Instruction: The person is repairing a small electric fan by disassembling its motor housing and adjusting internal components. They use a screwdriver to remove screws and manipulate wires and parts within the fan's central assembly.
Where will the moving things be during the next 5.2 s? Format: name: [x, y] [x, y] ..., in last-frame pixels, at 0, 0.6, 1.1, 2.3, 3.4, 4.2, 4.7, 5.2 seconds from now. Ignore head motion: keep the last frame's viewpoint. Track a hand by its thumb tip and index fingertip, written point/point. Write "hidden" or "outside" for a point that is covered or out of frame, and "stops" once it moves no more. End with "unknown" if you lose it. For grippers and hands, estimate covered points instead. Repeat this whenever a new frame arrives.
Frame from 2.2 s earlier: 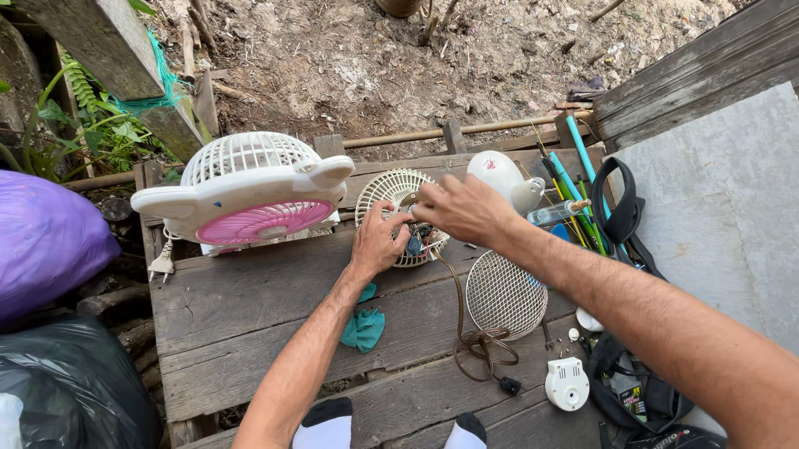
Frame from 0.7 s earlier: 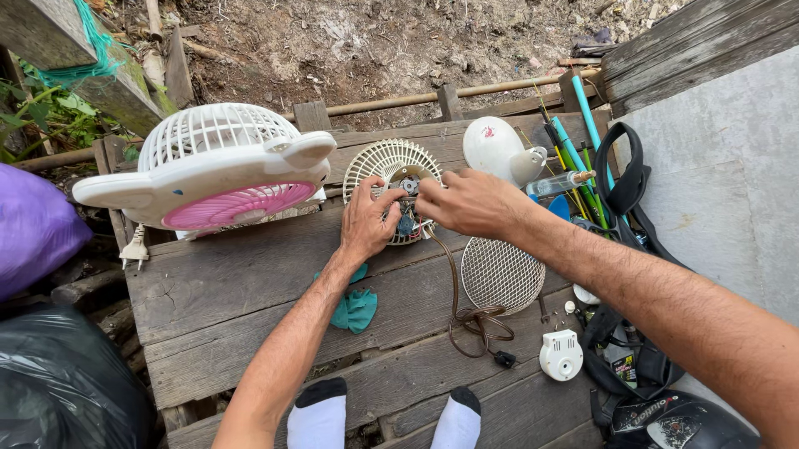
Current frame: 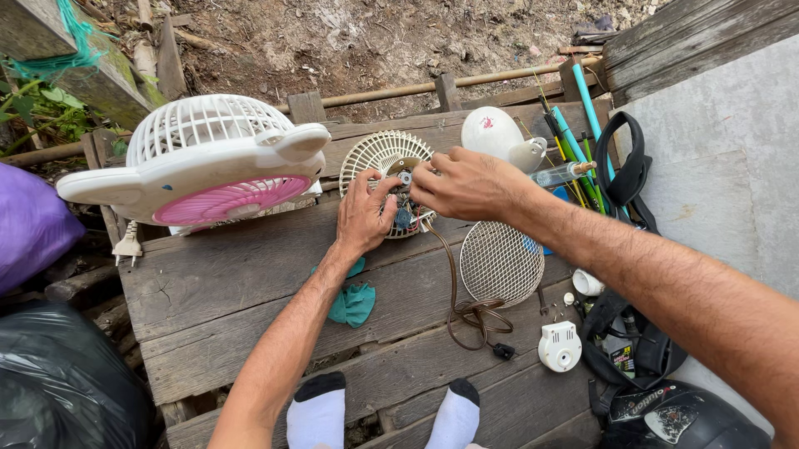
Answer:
screwdriver with red and white handle: hidden hidden hidden [437, 173] [423, 183] stops
right hand: [434, 197]/[423, 183] [437, 193]/[420, 165] [416, 185]/[436, 177] [423, 197]/[424, 184] [420, 188]/[444, 168] [434, 195]/[437, 159] [434, 191]/[436, 167] [433, 191]/[421, 178]

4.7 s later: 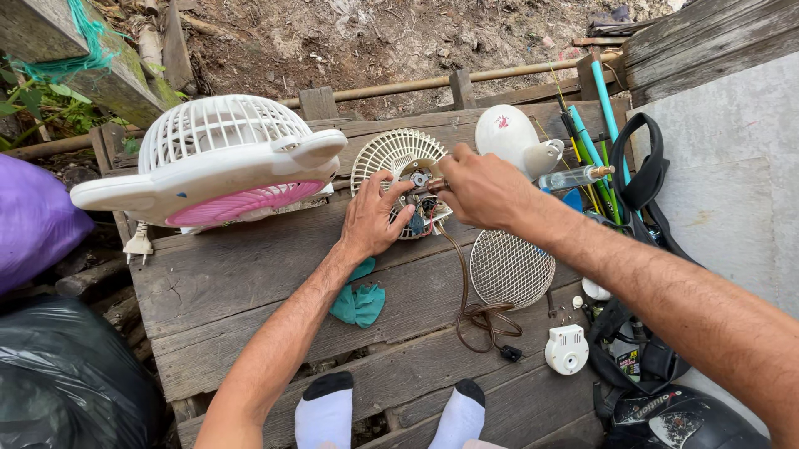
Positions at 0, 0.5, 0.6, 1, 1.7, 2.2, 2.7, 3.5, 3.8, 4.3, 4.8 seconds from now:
screwdriver with red and white handle: [436, 185] [436, 188] [436, 188] [436, 191] [439, 189] [434, 193] [430, 192] [440, 188] [432, 191] [493, 197] [557, 231]
left hand: [411, 210]/[410, 185] [412, 212]/[410, 189] [412, 212]/[410, 188] [411, 212]/[411, 188] [411, 211]/[408, 188] [411, 213]/[409, 189] [409, 212]/[408, 188] [410, 213]/[410, 189] [409, 212]/[409, 189] [418, 207]/[410, 179] [432, 203]/[413, 176]
right hand: [449, 197]/[452, 173] [448, 198]/[437, 185] [447, 196]/[440, 185] [437, 199]/[437, 168] [470, 194]/[445, 160] [441, 195]/[431, 165] [429, 185]/[457, 169] [444, 191]/[456, 168] [436, 185]/[459, 170] [492, 202]/[504, 188] [544, 242]/[546, 229]

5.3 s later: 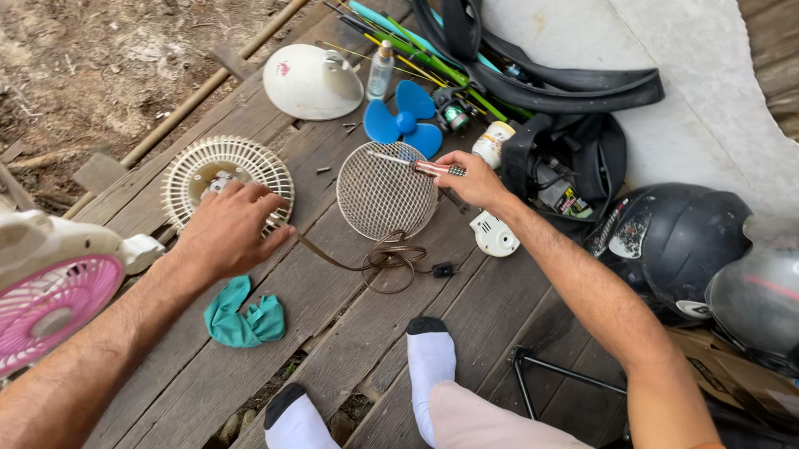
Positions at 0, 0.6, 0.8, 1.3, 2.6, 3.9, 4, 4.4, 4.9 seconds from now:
screwdriver with red and white handle: [422, 165] [470, 167] [466, 169] [466, 173] [443, 223] stops
white plastic vented motor cover: [496, 233] [496, 233] [496, 233] [496, 233] [413, 240] [152, 212] [137, 217] [131, 227] [125, 236]
left hand: [292, 234]/[280, 207] [402, 230]/[397, 206] [408, 229]/[404, 205] [410, 233]/[407, 212] [389, 261]/[418, 194] [86, 259]/[87, 230] [70, 263]/[73, 235] [70, 289]/[60, 247] [76, 276]/[59, 252]
right hand: [436, 181]/[435, 167] [467, 185]/[479, 179] [460, 189]/[477, 178] [465, 203]/[481, 191] [399, 195]/[373, 196] [148, 258]/[141, 217] [128, 263]/[127, 220] [92, 226]/[116, 203] [257, 244]/[220, 230]

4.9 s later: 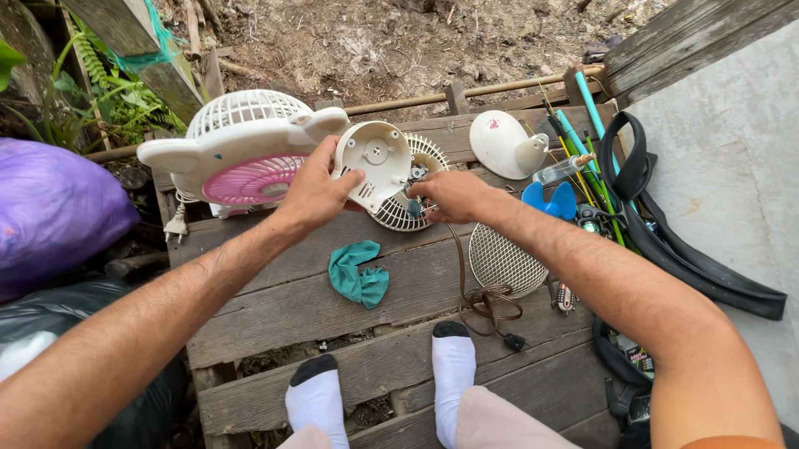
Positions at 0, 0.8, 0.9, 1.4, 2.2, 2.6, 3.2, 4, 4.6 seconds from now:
white plastic vented motor cover: [373, 162] [389, 172] [389, 172] [396, 177] [407, 182] [416, 193] [415, 199] [419, 189] [402, 171]
left hand: [364, 169]/[360, 149] [382, 183]/[368, 170] [385, 183]/[369, 171] [393, 188]/[373, 177] [404, 189]/[386, 178] [407, 194]/[393, 182] [403, 196]/[394, 185] [407, 186]/[397, 176] [393, 177]/[379, 165]
right hand: [433, 222]/[413, 197] [444, 184]/[430, 171] [446, 179]/[432, 169] [450, 167]/[434, 164] [453, 182]/[437, 167] [442, 191]/[437, 172] [434, 200]/[431, 180] [435, 190]/[440, 173] [455, 169]/[449, 154]

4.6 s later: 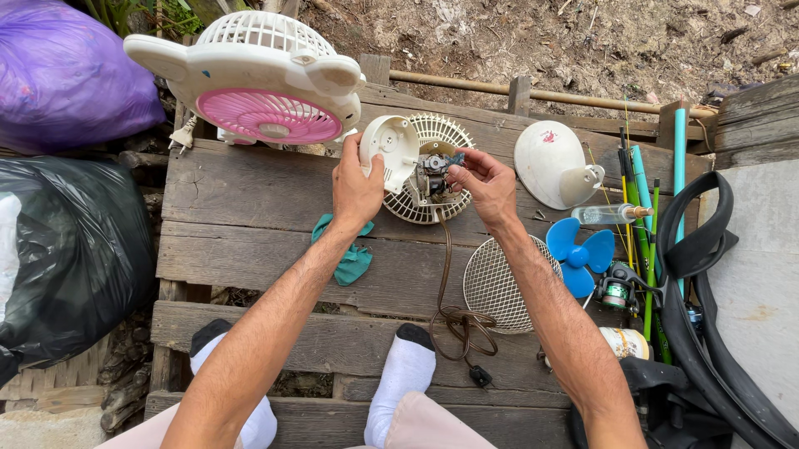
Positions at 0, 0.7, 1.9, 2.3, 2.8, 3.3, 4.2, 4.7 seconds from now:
white plastic vented motor cover: [390, 152] [383, 154] [348, 192] [341, 190] stops
left hand: [379, 156]/[369, 138] [373, 157]/[362, 138] [343, 203]/[316, 179] [412, 175]/[397, 154] [413, 168]/[411, 162] [413, 163]/[416, 158] [423, 151]/[420, 152] [428, 144]/[426, 150]
right hand: [452, 170]/[456, 152] [425, 152]/[429, 131] [433, 182]/[446, 177] [443, 172]/[445, 171] [448, 170]/[442, 158] [445, 168]/[435, 161] [447, 166]/[442, 159] [446, 190]/[445, 167]

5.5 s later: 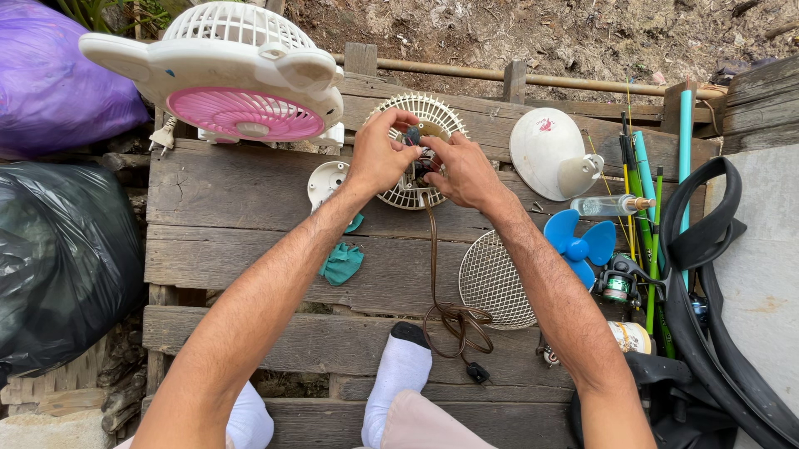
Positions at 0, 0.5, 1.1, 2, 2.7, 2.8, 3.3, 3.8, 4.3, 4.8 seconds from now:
white plastic vented motor cover: [328, 186] [328, 186] [328, 186] [334, 192] [352, 184] [358, 177] [375, 176] [389, 167] stops
left hand: [416, 149]/[414, 123] [413, 150]/[415, 128] [410, 155]/[412, 143] [319, 197]/[297, 169] [333, 176]/[322, 162] [340, 169]/[329, 155] [361, 163]/[352, 146] [390, 144]/[386, 137] [389, 145]/[388, 141] [395, 145]/[393, 138]
right hand: [427, 179]/[422, 139] [425, 171]/[422, 138] [416, 174]/[417, 158] [384, 177]/[386, 150] [396, 181]/[400, 161] [398, 185]/[400, 163] [403, 184]/[406, 160] [407, 173]/[412, 151] [400, 170]/[407, 148] [402, 168]/[409, 147]

